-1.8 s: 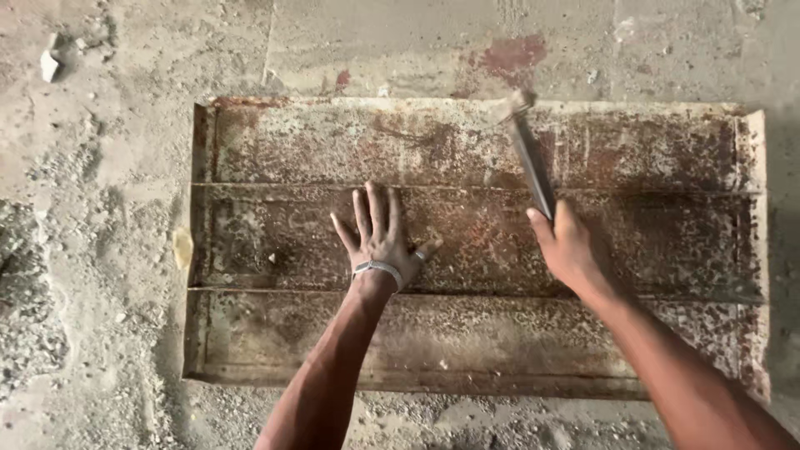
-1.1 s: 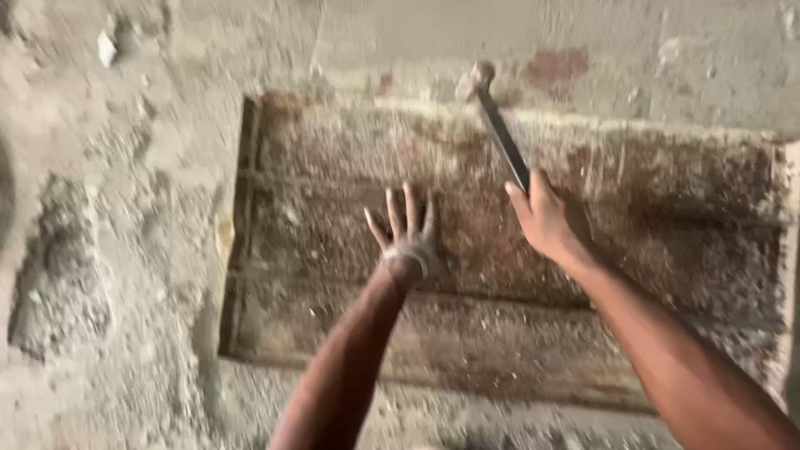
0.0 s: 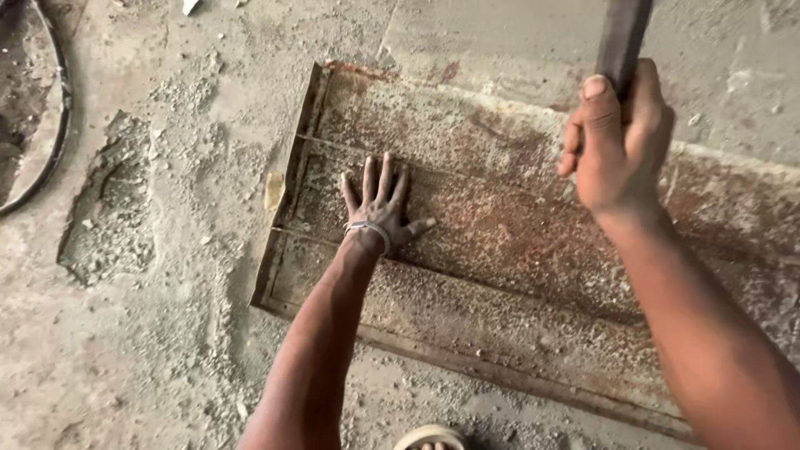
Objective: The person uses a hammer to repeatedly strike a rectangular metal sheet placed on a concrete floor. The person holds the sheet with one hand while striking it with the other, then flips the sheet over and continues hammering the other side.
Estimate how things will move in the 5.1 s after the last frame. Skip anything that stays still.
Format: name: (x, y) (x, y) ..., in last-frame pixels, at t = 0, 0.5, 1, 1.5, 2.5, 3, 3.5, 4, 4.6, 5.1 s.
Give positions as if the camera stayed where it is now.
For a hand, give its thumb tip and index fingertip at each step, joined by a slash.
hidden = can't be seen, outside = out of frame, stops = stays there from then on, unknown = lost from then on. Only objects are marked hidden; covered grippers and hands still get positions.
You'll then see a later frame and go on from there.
hammer with dark handle: (622, 37) (502, 49) (445, 85) outside (366, 25) (348, 41) (346, 48) (409, 43) (574, 232) (646, 204)
rusty rectangular metal sheet: (538, 244) (531, 237) (525, 232) (507, 232) (503, 224) (501, 212) (495, 218) (497, 227) (540, 253) (547, 256)
left hand: (436, 221)/(406, 164) (430, 231)/(407, 164) (436, 226)/(411, 163) (435, 227)/(408, 163) (423, 227)/(409, 168) (420, 229)/(407, 163) (419, 244)/(409, 169) (427, 248)/(411, 171) (447, 258)/(420, 202) (460, 305)/(445, 244)
right hand: (600, 87)/(583, 93) (515, 113)/(525, 121) (462, 134)/(476, 125) (402, 19)/(409, 34) (390, 75)/(420, 95) (376, 90)/(406, 97) (371, 97)/(398, 100) (408, 72)/(443, 87) (591, 278)/(606, 287) (620, 270)/(615, 258)

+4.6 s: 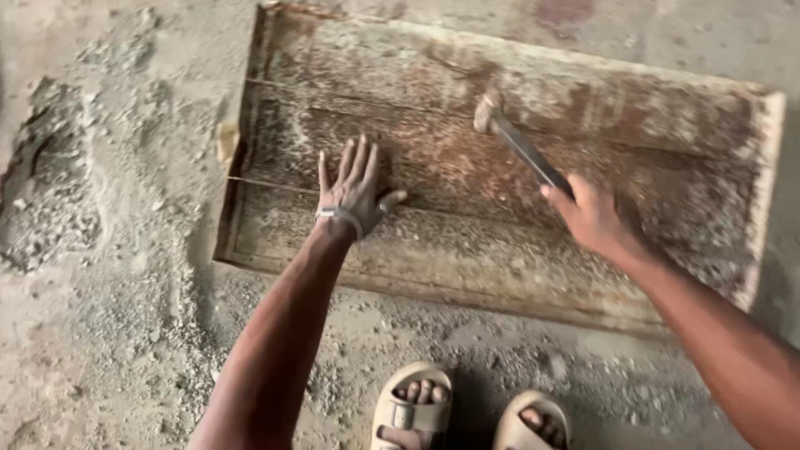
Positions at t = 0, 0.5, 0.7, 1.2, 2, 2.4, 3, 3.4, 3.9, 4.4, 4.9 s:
hammer with dark handle: (522, 148) (577, 71) (476, 155) (576, 86) (691, 129) (635, 168) (584, 217) (706, 181) (750, 228) (612, 251) (777, 233)
rusty rectangular metal sheet: (494, 175) (501, 177) (505, 175) (509, 185) (518, 188) (505, 178) (508, 189) (503, 181) (502, 182) (495, 182) (503, 186)
left hand: (405, 192)/(372, 140) (423, 238)/(402, 182) (419, 235)/(404, 181) (426, 258)/(408, 190) (463, 319)/(470, 258) (452, 311)/(460, 253) stops
right hand: (543, 188)/(558, 198) (561, 140)/(557, 142) (487, 191)/(505, 194) (558, 159)/(545, 165) (636, 200)/(630, 196) (635, 244)/(624, 243) (594, 270)/(594, 280) (658, 224)/(644, 222) (727, 274)/(689, 284) (605, 304)/(614, 320) (685, 280)/(665, 284)

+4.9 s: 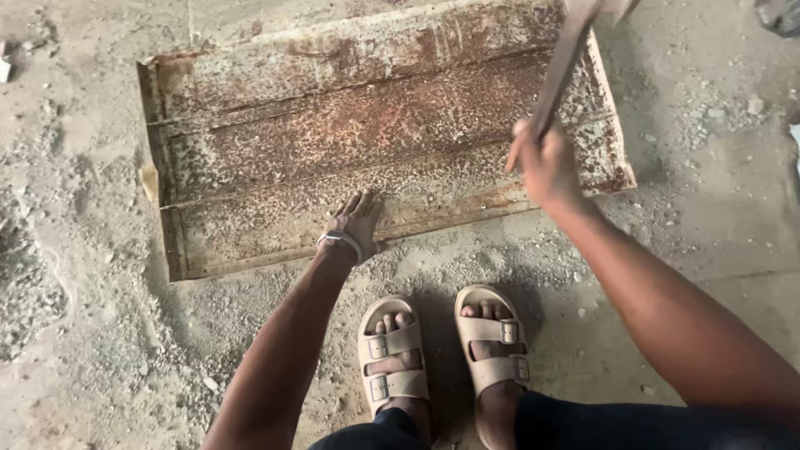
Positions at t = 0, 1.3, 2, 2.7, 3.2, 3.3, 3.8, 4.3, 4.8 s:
hammer with dark handle: (564, 63) (504, 140) (665, 81) (720, 124) (620, 206) (658, 180) (623, 203) (793, 163) (715, 171)
rusty rectangular metal sheet: (390, 127) (389, 129) (373, 134) (378, 139) (383, 136) (381, 132) stops
left hand: (390, 247)/(380, 195) (389, 250)/(369, 199) stops
right hand: (525, 128)/(521, 142) (509, 190)/(527, 198) (605, 154)/(610, 175) (676, 201)/(682, 218) (605, 260)/(609, 267) (641, 244)/(644, 255) (604, 254)/(612, 266) (694, 212)/(694, 229) (664, 237)/(677, 244)

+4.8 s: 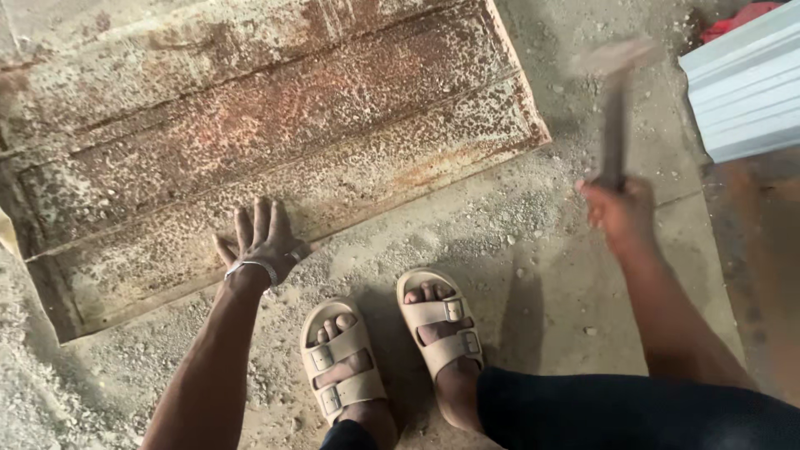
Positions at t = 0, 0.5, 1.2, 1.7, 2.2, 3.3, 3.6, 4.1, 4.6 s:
hammer with dark handle: (615, 115) (543, 190) (517, 197) (611, 136) (537, 120) (472, 167) (439, 194) (411, 226) (495, 120)
left hand: (313, 247)/(275, 201) (314, 250)/(283, 202) (311, 251)/(276, 205) (313, 251)/(279, 202) (315, 252)/(278, 205) (316, 254)/(264, 203) (315, 255)/(265, 205) (309, 258)/(259, 201) (305, 255)/(250, 200)
right hand: (580, 188)/(592, 193) (548, 233)/(564, 248) (520, 239)/(540, 255) (523, 177)/(531, 200) (540, 193)/(539, 215) (463, 214)/(473, 234) (465, 241)/(496, 255) (435, 259)/(465, 262) (440, 201)/(452, 212)

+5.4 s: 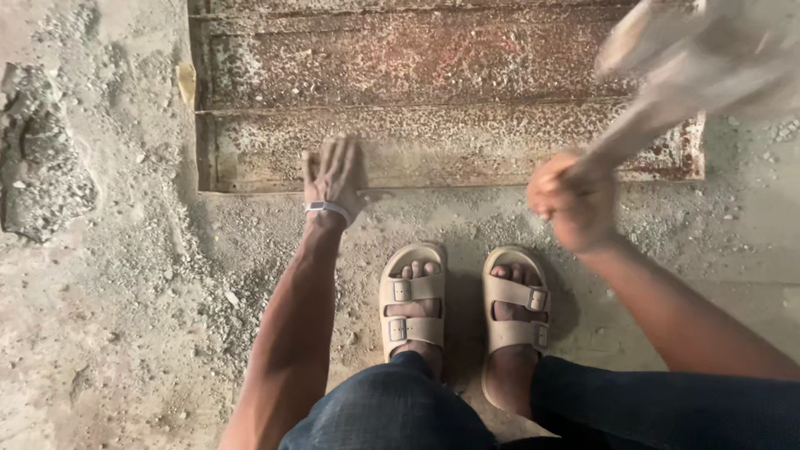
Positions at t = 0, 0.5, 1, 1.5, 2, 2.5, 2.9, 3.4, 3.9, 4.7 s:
hammer with dark handle: (640, 122) (490, 120) (505, 166) (479, 125) (453, 86) (512, 161) (561, 146) (564, 205) (570, 232) (758, 68)
rusty rectangular metal sheet: (448, 56) (451, 52) (449, 56) (451, 55) (452, 57) (444, 54) (458, 55) (460, 112) (468, 146) (455, 142)
left hand: (391, 201)/(354, 137) (393, 199)/(349, 129) (359, 198)/(339, 135) (321, 155)/(296, 135) (317, 155)/(300, 136) (325, 166)/(307, 141) (360, 177)/(355, 189) (364, 228)/(358, 235) (375, 263)/(377, 265) (418, 199)/(397, 150)
right hand: (550, 186)/(554, 208) (516, 189)/(531, 209) (514, 215)/(542, 233) (478, 189)/(486, 205) (482, 175)/(498, 190) (533, 198)/(551, 203) (570, 192)/(591, 193) (577, 248)/(597, 249) (583, 270)/(603, 274) (752, 129)/(712, 131)

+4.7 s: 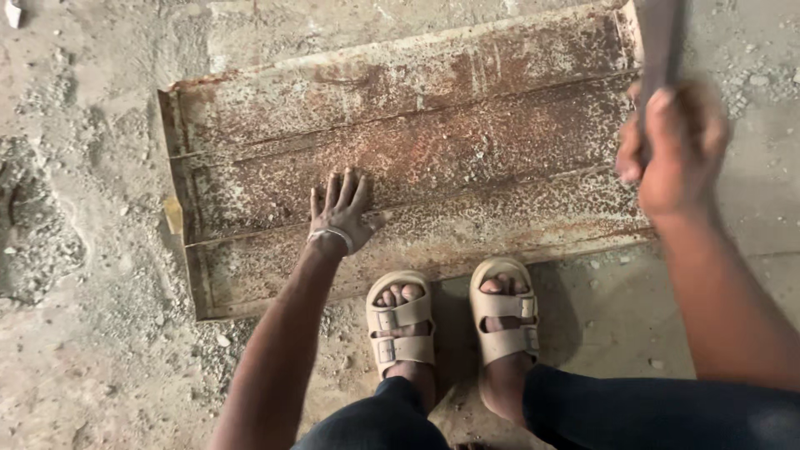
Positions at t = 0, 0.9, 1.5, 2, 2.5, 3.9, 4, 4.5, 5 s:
hammer with dark handle: (661, 50) (545, 112) (546, 109) outside (691, 75) (562, 89) (612, 54) (535, 122) (507, 150)
rusty rectangular metal sheet: (419, 156) (411, 161) (416, 163) (403, 166) (409, 166) (419, 160) (412, 159) (420, 163) (411, 155)
left hand: (390, 214)/(365, 171) (443, 238)/(438, 194) (435, 231)/(445, 184) (412, 219)/(407, 176) (399, 213)/(400, 177) (386, 218)/(347, 159) (390, 214)/(350, 159) (390, 216)/(353, 171) (389, 210)/(353, 169)
right hand: (666, 105)/(638, 112) (546, 157)/(548, 170) (555, 146)/(553, 159) (737, 77)/(732, 85) (662, 140)/(658, 159) (553, 158)/(560, 170) (583, 121)/(579, 127) (534, 181)/(543, 192) (518, 190)/(539, 197)

